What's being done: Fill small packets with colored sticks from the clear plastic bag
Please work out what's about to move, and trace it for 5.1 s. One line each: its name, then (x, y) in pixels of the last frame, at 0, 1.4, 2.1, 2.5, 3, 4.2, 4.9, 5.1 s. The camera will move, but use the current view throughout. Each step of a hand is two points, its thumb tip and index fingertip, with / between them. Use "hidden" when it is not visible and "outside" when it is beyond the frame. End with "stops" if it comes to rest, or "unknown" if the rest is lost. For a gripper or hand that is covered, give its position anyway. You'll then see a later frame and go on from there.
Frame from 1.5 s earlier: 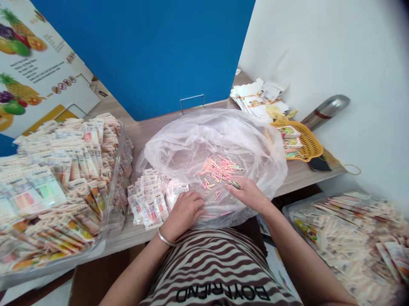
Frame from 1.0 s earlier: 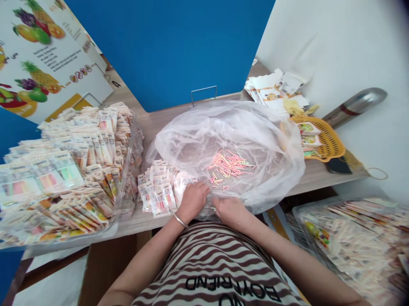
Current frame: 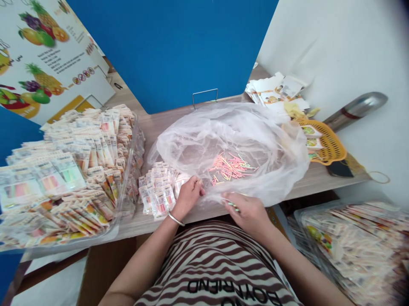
large clear plastic bag: (231, 156) (232, 161) (229, 161) (226, 162) (224, 163) (226, 163) (225, 167) (226, 170)
bunch of green and pink sticks: (233, 206) (259, 192) (225, 209) (237, 211) (236, 224) (256, 221) (254, 203) (256, 224)
left hand: (201, 181)/(201, 188) (204, 221)/(212, 214) (220, 235)/(222, 235) (219, 235)/(219, 240) (220, 240)/(231, 253) (225, 236)/(223, 218) (229, 238)/(251, 254) (235, 258)/(254, 284)
right hand: (228, 203)/(222, 199) (244, 198)/(242, 196) (227, 210)/(228, 213) (239, 213)/(237, 215) (237, 227)/(237, 231) (254, 229)/(249, 225) (244, 205)/(243, 211) (260, 237)/(261, 241)

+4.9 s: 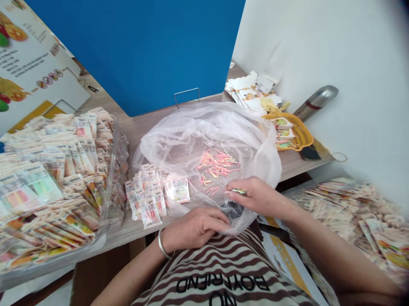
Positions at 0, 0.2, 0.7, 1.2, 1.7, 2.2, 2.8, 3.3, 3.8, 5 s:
large clear plastic bag: (211, 162) (213, 166) (217, 163) (219, 141) (226, 153) (212, 155) (215, 151) stops
bunch of green and pink sticks: (238, 191) (243, 212) (255, 228) (266, 207) (282, 177) (189, 180) (220, 156) (233, 158) (223, 167) (216, 168)
left hand: (219, 227)/(240, 238) (225, 244)/(244, 264) (218, 239)/(231, 248) (179, 163)/(177, 162) (232, 240)/(238, 228) (208, 218)/(210, 212) (201, 178)/(200, 167) (191, 173)/(189, 165) (194, 174)/(193, 167) (198, 165)/(199, 163)
right hand: (230, 194)/(230, 200) (248, 223)/(249, 226) (260, 248)/(263, 244) unknown

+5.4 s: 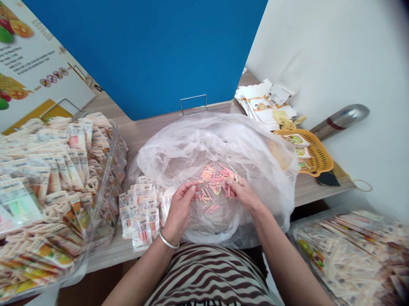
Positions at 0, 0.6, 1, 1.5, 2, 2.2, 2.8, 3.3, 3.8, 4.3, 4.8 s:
bunch of green and pink sticks: (221, 190) (224, 195) (222, 187) (215, 196) (218, 193) (204, 199) (200, 212) (203, 209) (191, 201) (190, 204) (195, 206)
small printed packet: (175, 211) (175, 211) (175, 211) (175, 211) (175, 211) (174, 215) (182, 228) (181, 225) (184, 221) stops
left hand: (197, 186)/(198, 184) (199, 187)/(200, 185) (201, 181)/(209, 188) (196, 183)/(208, 184) (179, 221)/(181, 216) (177, 219)/(180, 214) (181, 218)/(181, 222) (181, 215)/(173, 223) (189, 218)/(181, 215) (189, 218)/(180, 213) (190, 219)/(180, 210)

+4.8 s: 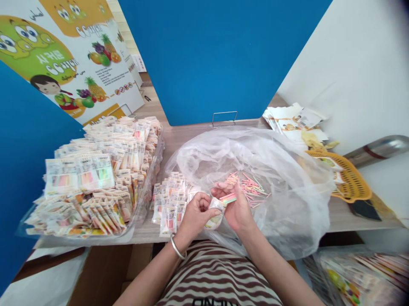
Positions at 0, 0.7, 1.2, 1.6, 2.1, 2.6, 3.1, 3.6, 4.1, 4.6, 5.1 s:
bunch of green and pink sticks: (228, 199) (224, 201) (228, 198) (224, 198) (230, 197) (227, 198) (219, 197) (203, 195) (188, 194) (173, 192) (173, 192)
small printed packet: (215, 212) (211, 208) (215, 209) (217, 210) (218, 210) (217, 210) (214, 201) (168, 203) (172, 194) stops
left hand: (221, 211)/(210, 202) (219, 208)/(210, 202) (220, 208)/(209, 199) (220, 211)/(215, 209) (220, 212)/(212, 214) (220, 213)/(212, 212) (211, 202)/(216, 207) (174, 197)/(168, 188) (180, 191)/(174, 181) (224, 189)/(228, 184) (249, 178)/(251, 180)
right hand: (236, 182)/(221, 186) (230, 180)/(220, 189) (238, 181)/(224, 186) (233, 180)/(219, 187) (236, 178)/(224, 185) (232, 179)/(221, 188) (224, 189)/(212, 186) (263, 185)/(258, 184) (250, 172)/(249, 175) (261, 178)/(261, 180) (274, 182)/(275, 185)

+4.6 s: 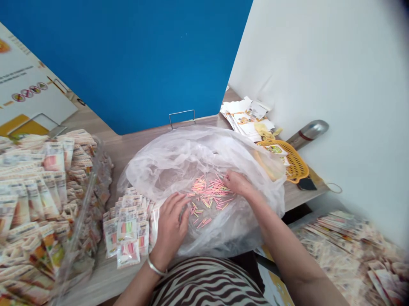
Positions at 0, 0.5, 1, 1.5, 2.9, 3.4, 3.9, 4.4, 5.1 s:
bunch of mostly pink sticks: hidden (244, 183) (228, 191) (234, 196) (237, 204) (210, 194) (229, 206) (213, 194) (219, 197)
left hand: (187, 208)/(191, 200) (215, 184)/(217, 186) (206, 205)/(208, 205) (204, 207)/(205, 208) (208, 210)/(212, 209) (200, 195)/(201, 196) (204, 180)/(207, 180) (191, 187)/(194, 185) (207, 194)/(212, 191)
right hand: (226, 180)/(226, 182) (237, 184)/(238, 187) (221, 189)/(223, 193) (232, 194)/(231, 193) (237, 183)/(235, 196) (207, 192)/(212, 194) (221, 191)/(222, 195) (211, 194)/(211, 195) (221, 185)/(218, 198)

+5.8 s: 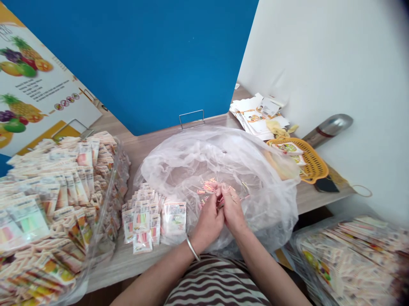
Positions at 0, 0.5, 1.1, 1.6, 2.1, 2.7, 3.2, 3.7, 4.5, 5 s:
bunch of mostly pink sticks: (231, 196) (235, 196) (253, 220) (254, 226) (260, 215) (259, 210) (245, 211) (258, 218) (228, 220) (240, 207)
left hand: (226, 207)/(229, 193) (216, 207)/(221, 202) (215, 219)/(213, 220) (241, 212)/(241, 215) (235, 206)/(236, 211) (214, 193)/(218, 194) (229, 208)/(232, 211) (201, 190)/(205, 187) (215, 229)/(216, 229) (215, 203)/(215, 204)
right hand: (224, 184)/(218, 194) (228, 187)/(219, 193) (243, 210)/(237, 216) (256, 206)/(245, 201) (251, 204)/(241, 210) (250, 202)/(241, 202) (237, 200)/(229, 205) (260, 199)/(251, 198) (222, 215)/(225, 221) (232, 202)/(232, 211)

